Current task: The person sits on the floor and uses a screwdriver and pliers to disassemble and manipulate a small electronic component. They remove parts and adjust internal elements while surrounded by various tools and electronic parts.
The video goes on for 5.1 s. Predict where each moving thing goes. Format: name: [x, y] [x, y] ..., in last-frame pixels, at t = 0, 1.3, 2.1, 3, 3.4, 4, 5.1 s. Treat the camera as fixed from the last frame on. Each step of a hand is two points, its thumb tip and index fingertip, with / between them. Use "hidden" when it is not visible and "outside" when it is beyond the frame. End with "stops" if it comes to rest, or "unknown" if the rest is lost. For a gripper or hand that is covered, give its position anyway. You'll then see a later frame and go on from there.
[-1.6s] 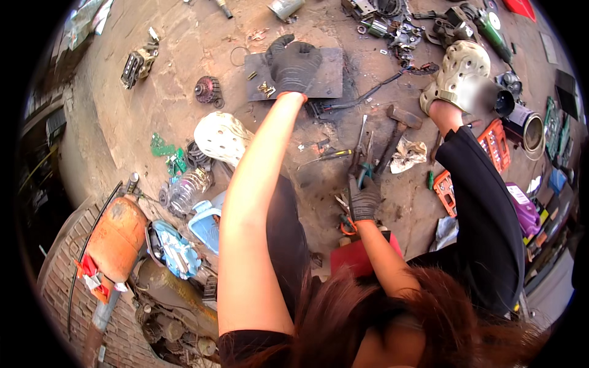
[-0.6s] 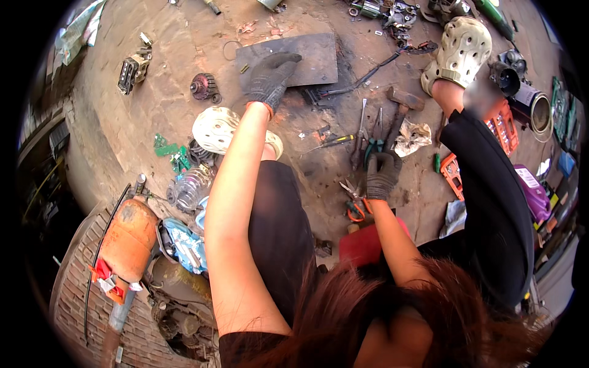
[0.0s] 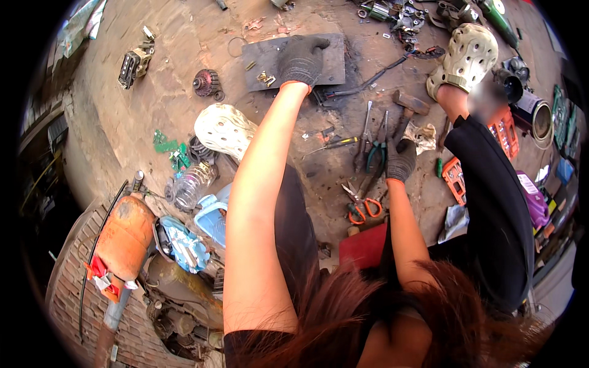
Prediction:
hammer with dark handle: [401, 127] [408, 165] [289, 82] [305, 86] [312, 96] [325, 103] [406, 87]
crumpled dirty white rag: [421, 137] [395, 122] [370, 127] stops
left hand: [318, 49]/[324, 43] [374, 116]/[375, 110] [303, 122]/[307, 116] [290, 110]/[294, 101] [294, 107]/[298, 98] [294, 109]/[296, 99] [274, 79]/[249, 59]
right hand: [389, 140]/[401, 144] [401, 123]/[391, 119] [282, 83]/[286, 100] [288, 81]/[294, 96] [294, 107]/[304, 107] [315, 110]/[319, 111] [387, 89]/[393, 95]

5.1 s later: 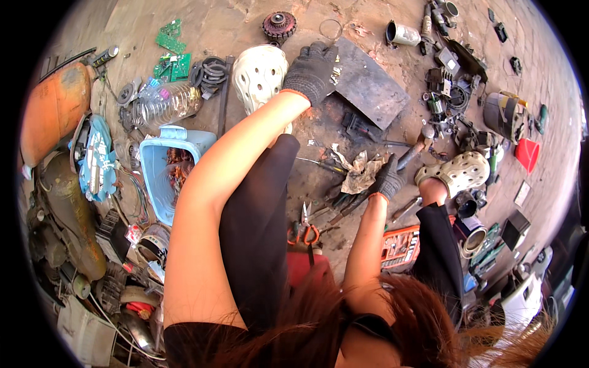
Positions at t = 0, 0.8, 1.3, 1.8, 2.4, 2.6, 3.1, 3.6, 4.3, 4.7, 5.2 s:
hammer with dark handle: [403, 161] [393, 161] [398, 155] [396, 154] [379, 168] [379, 168] [379, 168] [379, 168] [379, 168] [391, 183] [394, 200]
small brass pieces: [335, 75] hidden hidden [173, 93] hidden hidden hidden hidden hidden hidden hidden
left hand: [332, 78]/[332, 47] [334, 77]/[337, 71] [336, 77]/[340, 71] [179, 94]/[174, 83] [140, 122]/[141, 109] [117, 156]/[116, 130] [321, 302]/[333, 264] [343, 268]/[338, 239] [337, 263]/[325, 231] [327, 261]/[315, 229] [316, 266]/[311, 237]
right hand: [393, 153]/[391, 160] [380, 162]/[386, 168] [391, 149]/[402, 151] [390, 136]/[407, 130] [393, 188]/[399, 183] [386, 204]/[389, 201] [331, 198]/[335, 197] [332, 179]/[329, 186] [335, 179]/[347, 183] [359, 190]/[365, 194] [352, 203]/[357, 203]

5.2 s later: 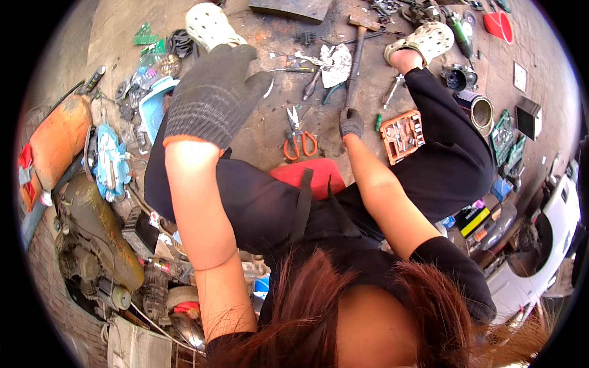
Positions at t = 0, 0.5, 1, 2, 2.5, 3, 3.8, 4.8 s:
hammer with dark handle: [355, 64] [320, 154] stops
black switch assembly with cable: [385, 31] [385, 31] [379, 34] [371, 119] [387, 171] [376, 234] [407, 209] [397, 119]
left hand: [259, 77]/[247, 57] [262, 84]/[255, 57] [272, 88]/[267, 62] [272, 74]/[256, 57] [314, 97]/[305, 72] [347, 83]/[344, 64] [310, 52]/[348, 56] [355, 64]/[357, 49]
right hand: [342, 109]/[348, 111] [357, 74]/[367, 73] [378, 35]/[373, 40] [362, 92]/[381, 86] [380, 113]/[382, 106] [376, 126]/[384, 95] [443, 89]/[422, 72] [300, 293]/[269, 289]

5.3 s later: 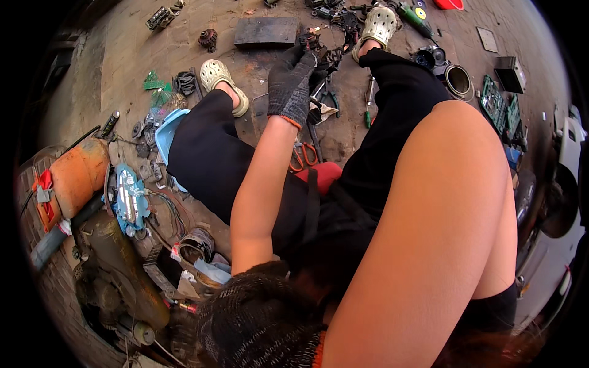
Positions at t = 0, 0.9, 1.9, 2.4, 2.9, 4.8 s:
black switch assembly with cable: [317, 50] [311, 52] [307, 54] [307, 58] [313, 50] [273, 75]
left hand: [309, 53]/[307, 45] [304, 56]/[301, 49] [294, 54]/[298, 42] [288, 55]/[295, 55] [302, 53]/[303, 44] [284, 77]/[269, 69]
right hand: [267, 228]/[233, 217] [323, 39]/[321, 6] [306, 63]/[317, 43] [305, 56]/[312, 42] [320, 41]/[316, 41] [285, 139]/[287, 127]

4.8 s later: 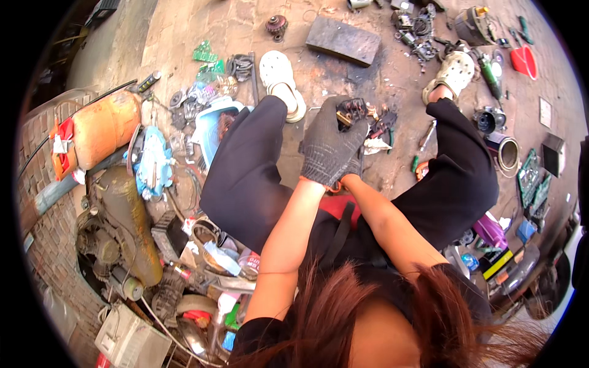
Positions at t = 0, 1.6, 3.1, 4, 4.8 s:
black switch assembly with cable: [352, 112] [395, 122] [373, 115] [373, 111] [376, 109]
screwdriver with dark green handle: hidden [424, 131] [429, 134] [402, 122] [393, 111]
left hand: [365, 121]/[349, 102] [390, 106]/[405, 103] [364, 97]/[372, 94] [368, 93]/[371, 89] [378, 98]/[377, 97]
right hand: [331, 152]/[336, 140] [416, 126]/[410, 129] [427, 133]/[429, 124] [413, 120]/[393, 124] [395, 121]/[399, 109]

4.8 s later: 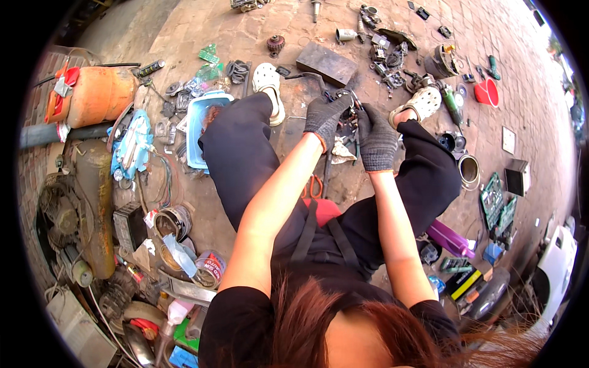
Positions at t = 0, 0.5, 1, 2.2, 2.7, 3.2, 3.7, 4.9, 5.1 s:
black switch assembly with cable: [346, 106] [348, 109] [347, 101] [355, 114] [351, 111] [359, 113] [349, 111] [345, 119] [346, 119]
screwdriver with dark green handle: [360, 108] [364, 111] [366, 107] [377, 124] [376, 120] [384, 111] [375, 120] [368, 133] [368, 132]
left hand: [348, 97]/[348, 97] [356, 109]/[355, 107] [354, 100]/[354, 96] [363, 125]/[359, 115] [360, 117]/[360, 109] [353, 102]/[360, 100] [345, 96]/[350, 97] [348, 108]/[352, 109] [347, 108]/[352, 110]
right hand: [361, 115]/[365, 107] [364, 115]/[362, 104] [367, 113]/[361, 101] [367, 126]/[366, 120] [370, 124]/[379, 107] [376, 112]/[370, 112] [378, 124]/[380, 121] [370, 134]/[365, 143] [369, 135]/[364, 143]

